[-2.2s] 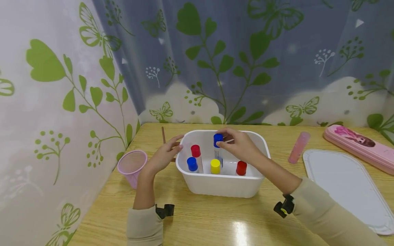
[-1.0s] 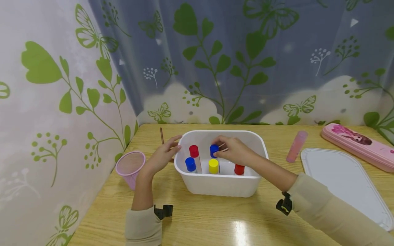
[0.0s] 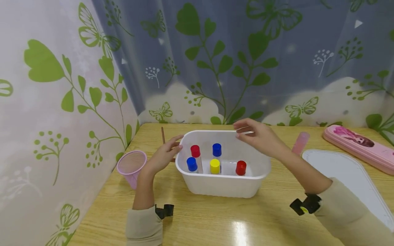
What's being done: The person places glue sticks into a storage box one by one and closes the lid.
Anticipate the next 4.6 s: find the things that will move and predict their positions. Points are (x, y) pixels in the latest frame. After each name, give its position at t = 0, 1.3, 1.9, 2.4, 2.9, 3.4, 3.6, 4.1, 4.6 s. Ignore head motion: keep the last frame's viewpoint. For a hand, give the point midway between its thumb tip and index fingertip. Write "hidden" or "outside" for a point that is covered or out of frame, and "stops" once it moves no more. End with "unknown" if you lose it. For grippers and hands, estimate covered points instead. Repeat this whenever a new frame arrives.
pink glue stick: (299, 145) (298, 148) (299, 144) (294, 133) (282, 121) (260, 124) (253, 128) (244, 140) (241, 152)
right hand: (233, 131) (298, 134) (299, 130) (293, 118) (283, 106) (261, 109) (253, 114) (242, 125) (238, 139)

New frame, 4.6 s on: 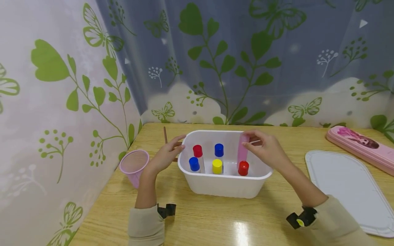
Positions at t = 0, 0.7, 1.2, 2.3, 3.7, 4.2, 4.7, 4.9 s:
white storage box lid: (349, 189) (349, 189) (349, 189) (349, 189) (349, 189) (352, 189) (356, 189) (357, 189)
right hand: (241, 139) (239, 145) (239, 147) (286, 139) unknown

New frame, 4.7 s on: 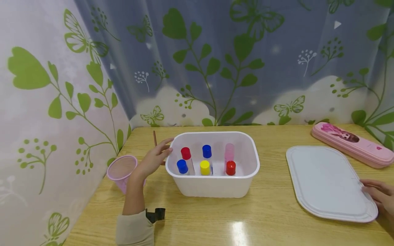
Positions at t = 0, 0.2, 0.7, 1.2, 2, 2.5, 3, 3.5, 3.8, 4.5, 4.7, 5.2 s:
white storage box lid: (327, 182) (326, 181) (323, 178) (322, 177) (320, 160) (311, 138) (285, 126) (252, 124) (242, 128) (233, 132) (229, 134) (220, 137)

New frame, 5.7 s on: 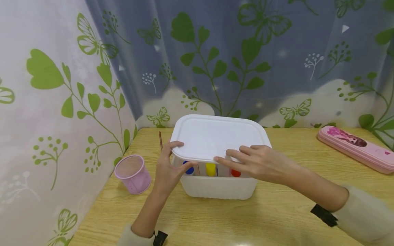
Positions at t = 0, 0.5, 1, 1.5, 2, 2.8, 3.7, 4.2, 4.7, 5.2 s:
white storage box lid: (220, 140) (218, 141) (219, 145) (220, 148) (220, 152) (219, 154) stops
left hand: (189, 152) (188, 155) (187, 158) (185, 156) (184, 162) unknown
right hand: (227, 157) (243, 138) (250, 131) (250, 134) (249, 135) (250, 138) stops

